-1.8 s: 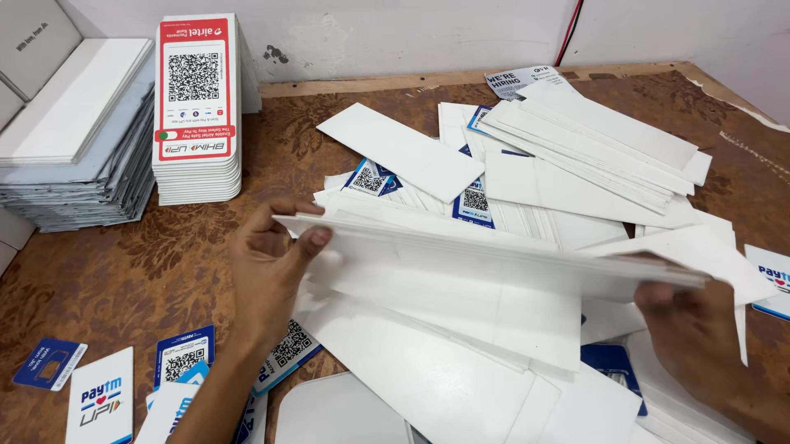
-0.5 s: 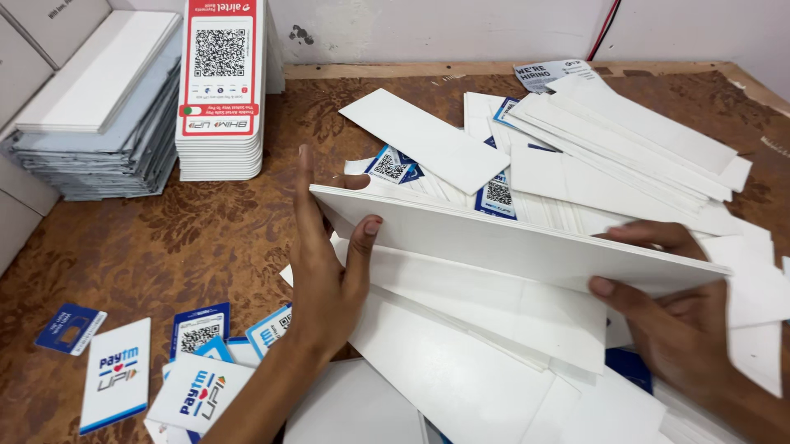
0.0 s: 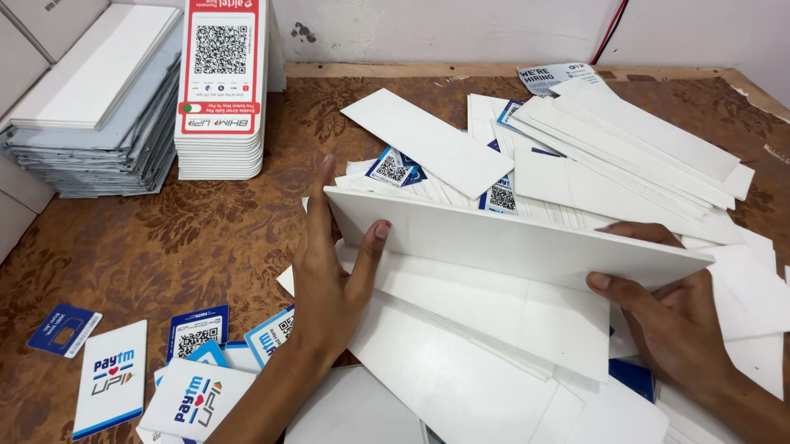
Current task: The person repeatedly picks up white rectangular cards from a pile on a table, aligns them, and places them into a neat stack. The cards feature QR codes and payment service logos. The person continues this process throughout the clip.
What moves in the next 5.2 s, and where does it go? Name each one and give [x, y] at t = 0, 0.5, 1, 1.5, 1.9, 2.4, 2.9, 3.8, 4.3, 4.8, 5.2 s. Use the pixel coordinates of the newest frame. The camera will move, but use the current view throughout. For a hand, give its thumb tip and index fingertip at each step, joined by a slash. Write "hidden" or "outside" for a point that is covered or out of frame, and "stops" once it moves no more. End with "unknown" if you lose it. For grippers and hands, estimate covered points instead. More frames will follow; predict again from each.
bunch of long white cards: [509, 243] [511, 246] [512, 253] [458, 272] [170, 240] [84, 102] [60, 53] [79, 55] [87, 52] [91, 64] [91, 64]
left hand: [383, 223]/[326, 161] [389, 234]/[353, 194] [389, 235]/[351, 208] [310, 195]/[273, 134] [87, 227]/[76, 196] [49, 229]/[67, 220] [52, 225]/[78, 220] [67, 228]/[93, 222] [73, 228]/[97, 223] [114, 241]/[134, 238] [290, 350]/[250, 275]
right hand: [598, 285]/[603, 249] [600, 287]/[607, 256] [603, 298]/[613, 273] [563, 331]/[548, 295] [285, 269]/[242, 244] [94, 121]/[83, 115] [0, 131]/[37, 99] [43, 120]/[112, 43] [46, 123]/[137, 55] [190, 290]/[194, 202] [488, 353]/[478, 260]

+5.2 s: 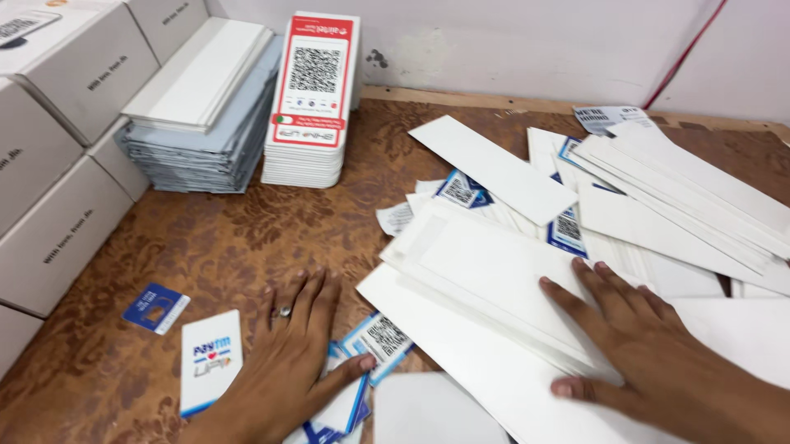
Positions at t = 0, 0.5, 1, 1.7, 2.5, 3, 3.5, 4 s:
bunch of long white cards with purple writing: [506, 277] [520, 301] [518, 269] [541, 269] [541, 270] [401, 324] [214, 131] [185, 63]
blue Jio SIM card: [156, 308] [156, 308] [156, 308] [156, 308] [156, 308] [156, 308] [145, 310] [134, 312]
left hand: [369, 354]/[332, 279] [431, 325]/[403, 237] [436, 255]/[417, 239] [447, 254]/[427, 224] [433, 247]/[410, 225] [255, 270]/[241, 249] [209, 264]/[198, 262] [223, 264]/[214, 252]
right hand: [558, 380]/[548, 288] [619, 405]/[573, 324] [697, 315]/[661, 279] [648, 290]/[663, 324] [650, 311]/[645, 300] [514, 401]/[509, 362] [210, 170]/[194, 147] [159, 118]/[145, 92]

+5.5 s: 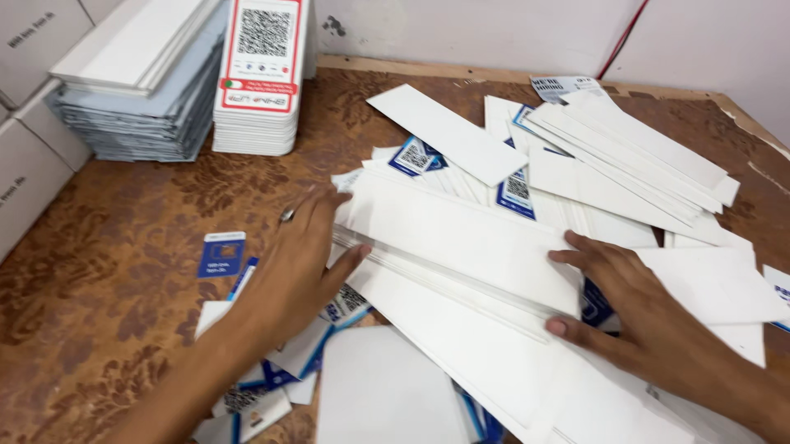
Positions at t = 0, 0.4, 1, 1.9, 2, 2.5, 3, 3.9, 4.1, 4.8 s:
bunch of long white cards: [459, 241] [457, 240] [473, 227] [475, 248] [476, 248] [469, 247] [492, 249] [399, 262] [336, 266] [143, 63]
left hand: [362, 250]/[343, 201] [385, 247]/[375, 196] [360, 211]/[352, 187] [386, 217]/[361, 187] [388, 222]/[362, 196] [381, 221]/[358, 208] [398, 224]/[373, 207] [307, 199]/[293, 167] [245, 202]/[225, 158] [144, 179]/[157, 173]
right hand: [547, 326]/[553, 263] [547, 323]/[551, 258] [597, 277]/[581, 249] [597, 289]/[620, 298] [602, 296]/[623, 303] [574, 280]/[605, 310] [591, 284]/[598, 304] [529, 333]/[525, 306] [458, 317]/[427, 280] [129, 97]/[114, 71]

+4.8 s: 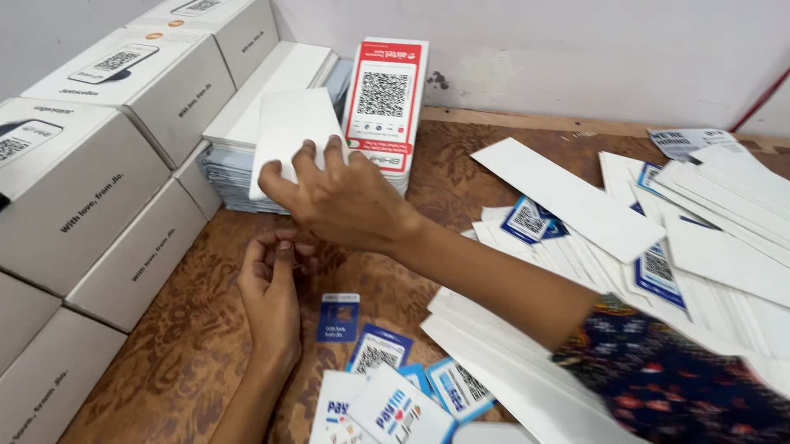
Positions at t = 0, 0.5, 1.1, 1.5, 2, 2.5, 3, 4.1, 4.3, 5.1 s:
bunch of long white cards: [299, 138] [275, 85] [272, 90] stops
bunch of long white cards: hidden hidden hidden hidden [577, 323] [606, 321] [605, 277] [602, 287] [571, 279] [452, 292]
left hand: [284, 243]/[294, 237] [278, 236]/[287, 230] [281, 236]/[291, 231] [281, 240]/[290, 235] [301, 248]/[310, 241] [561, 354]/[532, 261] [496, 270]/[490, 235] [502, 249]/[471, 211] [483, 252]/[446, 198] [349, 206]/[369, 175]
right hand: [289, 174]/[280, 150] [238, 141]/[252, 109] [240, 137]/[271, 92] [262, 159]/[290, 113] outside/[656, 364] [702, 421]/[709, 336] [763, 356]/[741, 315] [717, 343]/[703, 305] [670, 339]/[647, 307] [527, 387]/[486, 334]

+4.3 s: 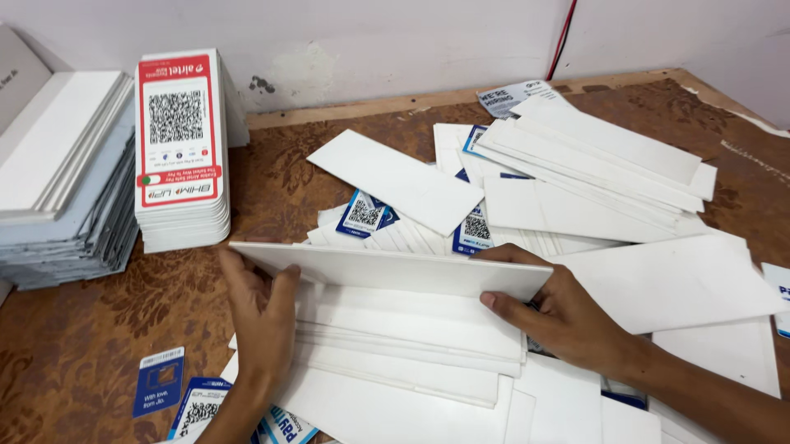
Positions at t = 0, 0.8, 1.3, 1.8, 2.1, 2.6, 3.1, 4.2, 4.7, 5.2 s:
bunch of long white cards: [393, 271] [233, 335] [48, 204] [26, 142] [29, 144] stops
bunch of long white cards: hidden hidden hidden hidden hidden [377, 291] [407, 293] [431, 288] [438, 293] [440, 316]
left hand: [292, 273]/[239, 227] [80, 279]/[143, 224] [110, 269]/[95, 251] [82, 273]/[112, 255] [97, 270]/[117, 258] [163, 248]/[172, 241] [313, 278]/[294, 248] [307, 281]/[313, 261] [318, 285]/[321, 271] [320, 295]/[300, 247]
right hand: [485, 303]/[470, 275] [295, 429]/[218, 397] [52, 258]/outside outside outside [194, 358]/[181, 321] [486, 355]/[495, 266] [541, 310]/[558, 238] [544, 314]/[550, 273] [543, 350]/[529, 321]

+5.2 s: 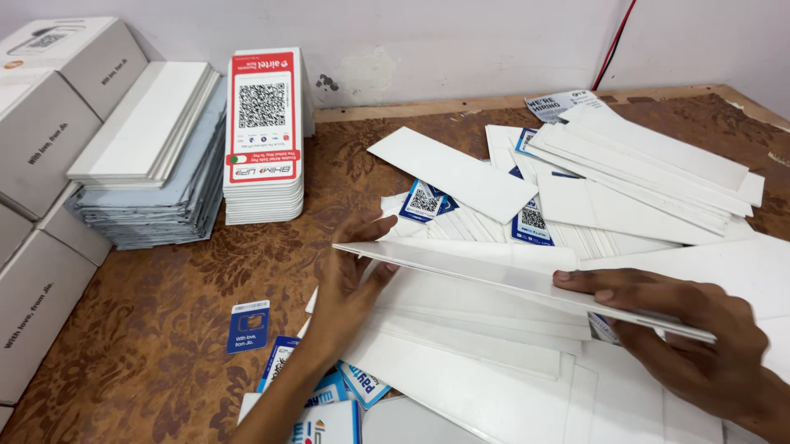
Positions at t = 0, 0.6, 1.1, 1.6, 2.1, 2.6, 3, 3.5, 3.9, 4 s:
bunch of long white cards: [512, 284] [236, 171] [135, 123] [134, 105] [140, 117] stops
left hand: [396, 263]/[380, 219] [379, 253]/[377, 232] [376, 261]/[378, 241] [365, 227]/[385, 229] [391, 271]/[395, 246] [377, 255]/[354, 230] [373, 251]/[363, 235] [358, 243]/[345, 236] [351, 245]/[350, 238] [349, 244]/[350, 240]
right hand: [607, 320]/[599, 290] [330, 212]/[304, 191] [117, 165]/[115, 153] [81, 164]/[144, 95] [103, 197]/[153, 146] [530, 338]/[544, 249] [554, 334]/[554, 255] [573, 327]/[609, 243] [593, 303]/[595, 312] [589, 305]/[598, 318]

